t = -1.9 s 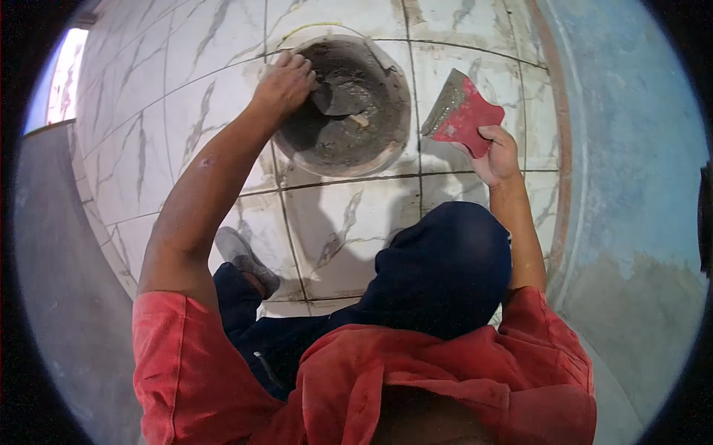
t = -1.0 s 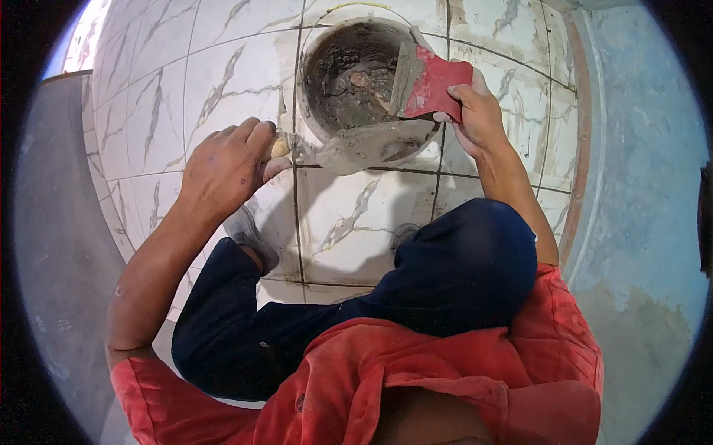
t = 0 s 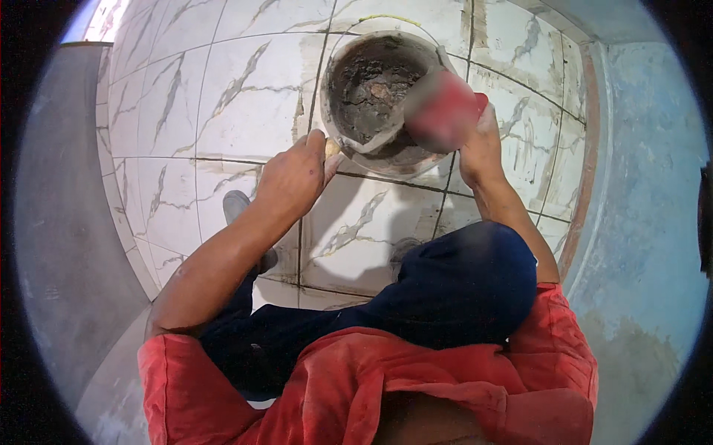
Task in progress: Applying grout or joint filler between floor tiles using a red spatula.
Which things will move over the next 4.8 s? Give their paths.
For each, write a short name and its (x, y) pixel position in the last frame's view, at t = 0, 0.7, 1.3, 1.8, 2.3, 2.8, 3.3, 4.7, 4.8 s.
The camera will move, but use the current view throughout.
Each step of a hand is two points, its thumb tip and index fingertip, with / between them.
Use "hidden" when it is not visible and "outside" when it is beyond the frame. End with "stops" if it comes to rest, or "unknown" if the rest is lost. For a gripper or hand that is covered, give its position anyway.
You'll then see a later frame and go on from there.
red plastic spatula: (446, 110) (424, 128) (435, 109) (439, 103) (452, 103) (508, 117) (536, 174) (528, 96) (517, 78)
metal trowel with wooden handle: (377, 140) (378, 125) (370, 170) (385, 158) (376, 141) (377, 136) (376, 130) (176, 78) (174, 82)
bucket of grout: (387, 102) (387, 102) (387, 102) (387, 102) (387, 102) (387, 102) (392, 104) (171, 64) (169, 68)
left hand: (335, 162)/(314, 151) (339, 157)/(317, 150) (304, 197)/(288, 175) (321, 200)/(301, 184) (318, 185)/(299, 172) (332, 179)/(316, 164) (352, 150)/(321, 140) (155, 95)/(167, 91) (153, 97)/(167, 94)
right hand: (460, 119)/(462, 96) (444, 132)/(444, 108) (452, 119)/(452, 99) (452, 119)/(455, 98) (467, 118)/(471, 100) (524, 137)/(527, 116) (542, 192)/(541, 170) (535, 116)/(537, 112) (525, 92)/(527, 87)

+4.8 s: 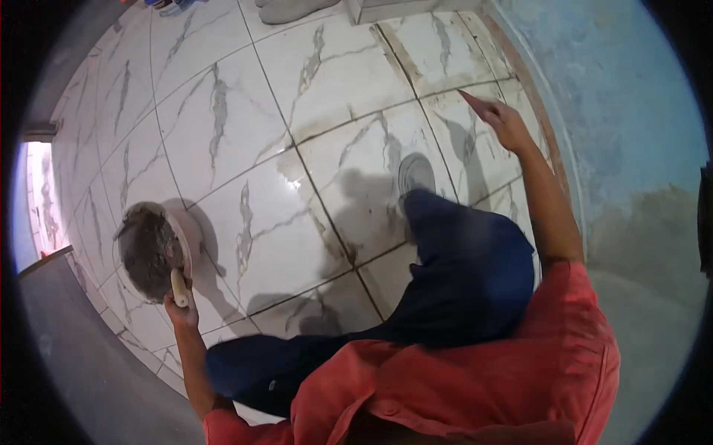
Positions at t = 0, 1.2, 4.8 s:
red plastic spatula: (477, 105) (385, 40) (438, 86)
left hand: (167, 288)/(176, 277) (204, 294)/(218, 290) outside
right hand: (490, 116)/(486, 106) (395, 44)/(385, 45) (449, 95)/(441, 93)

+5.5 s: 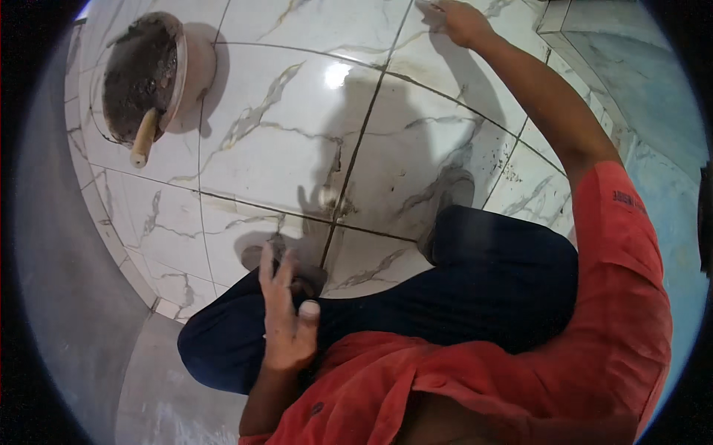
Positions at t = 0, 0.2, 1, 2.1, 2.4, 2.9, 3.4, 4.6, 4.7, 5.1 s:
red plastic spatula: (432, 8) (438, 58) hidden hidden outside outside outside hidden hidden hidden
left hand: (314, 301)/(288, 256) (314, 332)/(300, 280) (246, 443)/(242, 421) unknown
right hand: (436, 25)/(437, 18) (444, 70)/(440, 54) unknown

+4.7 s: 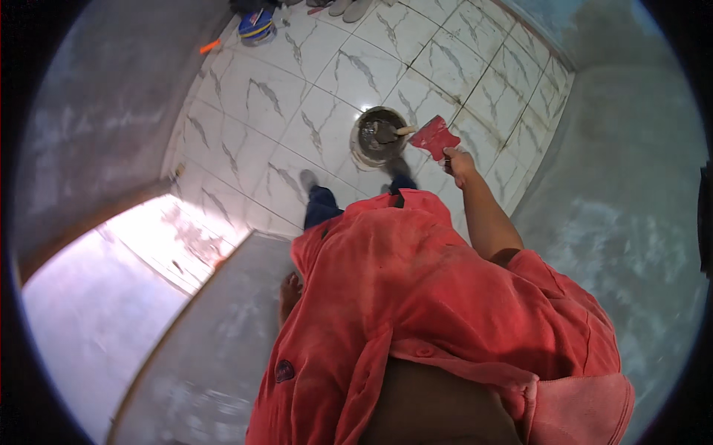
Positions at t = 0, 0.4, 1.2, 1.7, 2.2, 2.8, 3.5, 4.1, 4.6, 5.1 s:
red plastic spatula: (435, 137) (434, 166) (454, 166) (371, 194) (366, 167) (346, 139) (352, 99) (339, 79) (347, 80) (344, 84)
metal trowel with wooden handle: (389, 132) (389, 132) (389, 132) (389, 132) (389, 132) (389, 132) (389, 132) (389, 132) (389, 131) (373, 150)
left hand: (296, 275)/(297, 270) (188, 237)/(186, 231) (140, 265)/(293, 219) (225, 55)/(229, 49) (229, 45)/(234, 46) outside (329, 96)/(339, 96) (337, 73)/(337, 77) (347, 70)/(347, 79) (344, 77)/(346, 84)
right hand: (444, 146)/(444, 150) (438, 186)/(437, 186) (453, 184)/(450, 184) (363, 208)/(360, 207) (361, 176)/(358, 175) (334, 149)/(335, 148) (330, 102)/(340, 102) (379, 140)/(387, 145) (399, 140)/(404, 140) (362, 162)/(364, 165)

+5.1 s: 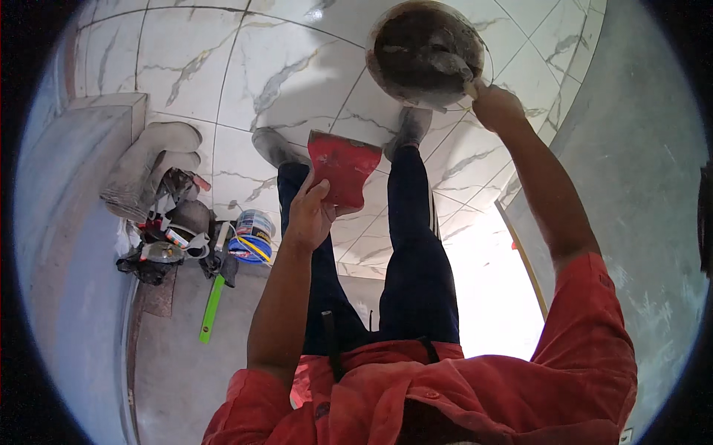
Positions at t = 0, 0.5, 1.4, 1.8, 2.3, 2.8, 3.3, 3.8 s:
red plastic spatula: (341, 169) (340, 175) (324, 183) (324, 46) (341, 44) (338, 43) (335, 41) (346, 32)
metal trowel with wooden handle: (450, 65) (441, 59) (418, 52) (415, 62) (412, 65) (397, 74) (385, 83) (381, 98)
left hand: (327, 181)/(336, 156) (328, 185)/(334, 162) (312, 195)/(319, 172) (309, 58)/(316, 41) (331, 54)/(327, 40) (327, 52)/(328, 37) (324, 50)/(326, 34) (333, 34)/(336, 19)
right hand: (480, 98)/(478, 87) (469, 88)/(460, 76) (427, 92)/(428, 76) (418, 105)/(423, 82) (413, 106)/(417, 88) (398, 109)/(405, 87) (388, 121)/(393, 96) (408, 145)/(411, 124)

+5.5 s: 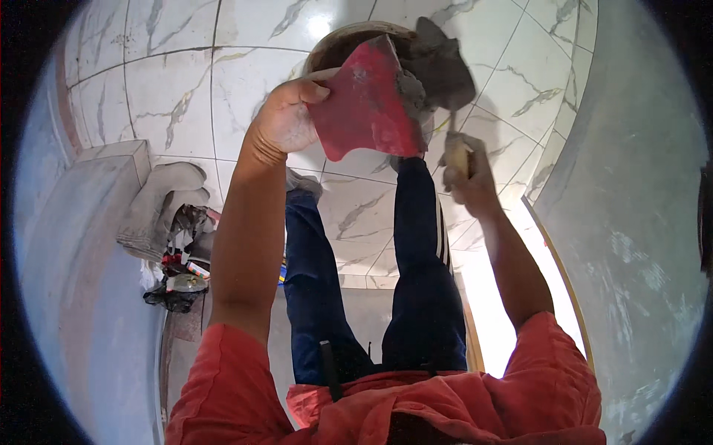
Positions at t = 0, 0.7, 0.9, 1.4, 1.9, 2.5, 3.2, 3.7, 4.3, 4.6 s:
red plastic spatula: (367, 102) (349, 106) (355, 108) (378, 132) (367, 145) (347, 128) (347, 128) (341, 114) (347, 104) (362, 108)
metal trowel with wooden handle: (444, 73) (449, 76) (445, 75) (431, 116) (419, 140) (422, 100) (409, 104) (409, 127) (449, 138) (426, 122)
left hand: (316, 89)/(364, 76) (317, 96)/(340, 78) (320, 101)/(338, 85) (342, 105)/(380, 94) (337, 123)/(376, 110) (320, 104)/(356, 94) (327, 112)/(350, 94) (316, 100)/(352, 83) (312, 93)/(353, 70) (331, 92)/(376, 71)
right hand: (449, 170)/(456, 138) (454, 179)/(454, 147) (447, 173)/(452, 144) (436, 171)/(447, 148) (446, 175)/(447, 155) (435, 152)/(444, 134) (452, 152)/(457, 130) (472, 164)/(463, 142) (458, 183)/(464, 164) (438, 168)/(447, 152)

